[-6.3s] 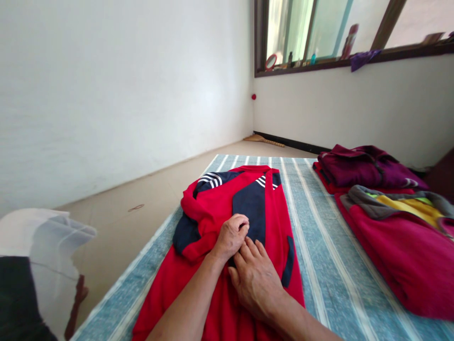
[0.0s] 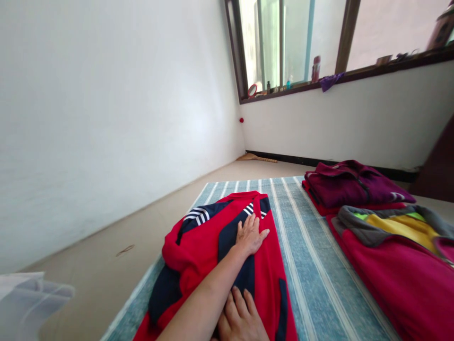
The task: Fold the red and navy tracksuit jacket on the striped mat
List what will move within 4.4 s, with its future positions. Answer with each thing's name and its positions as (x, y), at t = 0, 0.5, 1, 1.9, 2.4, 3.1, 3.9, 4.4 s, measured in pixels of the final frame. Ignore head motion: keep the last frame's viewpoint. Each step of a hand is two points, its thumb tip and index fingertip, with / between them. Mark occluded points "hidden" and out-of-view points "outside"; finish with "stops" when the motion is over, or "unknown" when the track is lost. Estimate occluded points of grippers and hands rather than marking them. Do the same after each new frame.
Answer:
right hand: outside/(212, 303) (216, 340)/(213, 309) outside/(221, 320) outside/(228, 316) stops

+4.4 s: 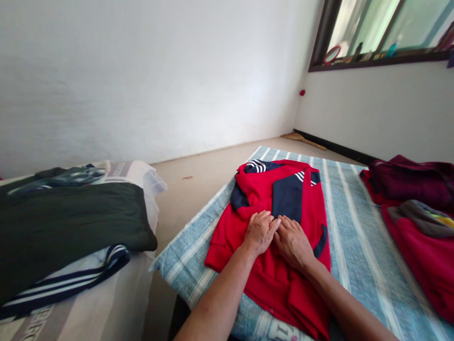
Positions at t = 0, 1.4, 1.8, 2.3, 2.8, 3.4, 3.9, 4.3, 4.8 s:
left hand: (279, 220)/(277, 224) (278, 221)/(277, 222) (278, 221)/(277, 223) (278, 221)/(276, 222) (278, 222)/(276, 222) (265, 207)/(269, 208) (251, 210)/(251, 207) (238, 223)/(238, 217) (236, 234)/(237, 227)

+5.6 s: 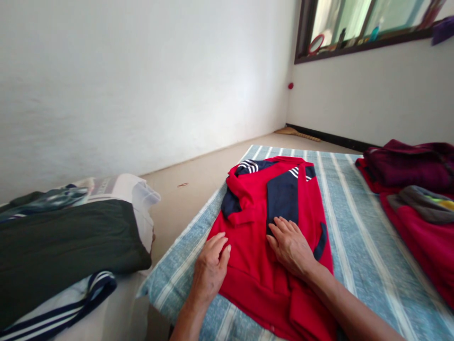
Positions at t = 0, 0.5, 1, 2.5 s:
left hand: (228, 246)/(230, 238) (228, 246)/(230, 239) (228, 246)/(230, 239) (212, 250)/(215, 241)

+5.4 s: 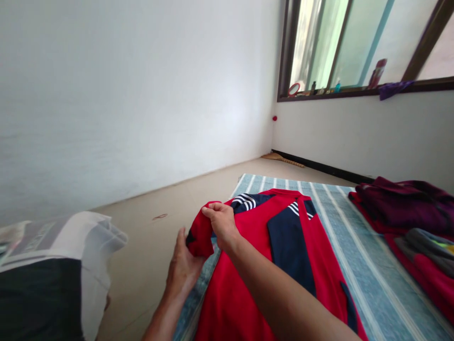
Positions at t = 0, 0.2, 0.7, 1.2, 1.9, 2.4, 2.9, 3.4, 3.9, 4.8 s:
red and navy tracksuit jacket: (271, 267) (270, 260) (270, 254) (270, 251) stops
left hand: (205, 247)/(193, 233) (196, 217)/(195, 209) (170, 168)/(174, 166) (167, 161)/(173, 163) (169, 162)/(177, 166) (167, 182)/(168, 187) (171, 180)/(174, 182) (169, 185)/(176, 186) (170, 185)/(176, 186) (171, 181)/(178, 182)
right hand: (203, 208)/(207, 215) (218, 201)/(216, 209) (256, 211)/(255, 209) (254, 202)/(256, 202) (253, 205)/(252, 202) (253, 206)/(250, 201) (258, 193)/(256, 192) (256, 193)/(257, 193) (253, 194)/(252, 192) (251, 190)/(252, 190)

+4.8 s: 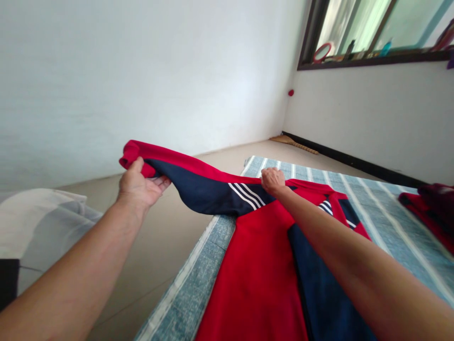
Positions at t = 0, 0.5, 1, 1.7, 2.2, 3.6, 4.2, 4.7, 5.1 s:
red and navy tracksuit jacket: (291, 267) (286, 268) (292, 282) outside (312, 328) outside outside outside outside
left hand: (142, 156)/(157, 158) (142, 132)/(159, 136) (190, 93)/(204, 104) (349, 222)/(325, 192) outside outside outside unknown
right hand: (262, 178)/(263, 178) (257, 191)/(258, 189) (272, 163)/(266, 173) (338, 165)/(331, 162) (399, 124)/(391, 118) outside outside/(453, 171) outside unknown

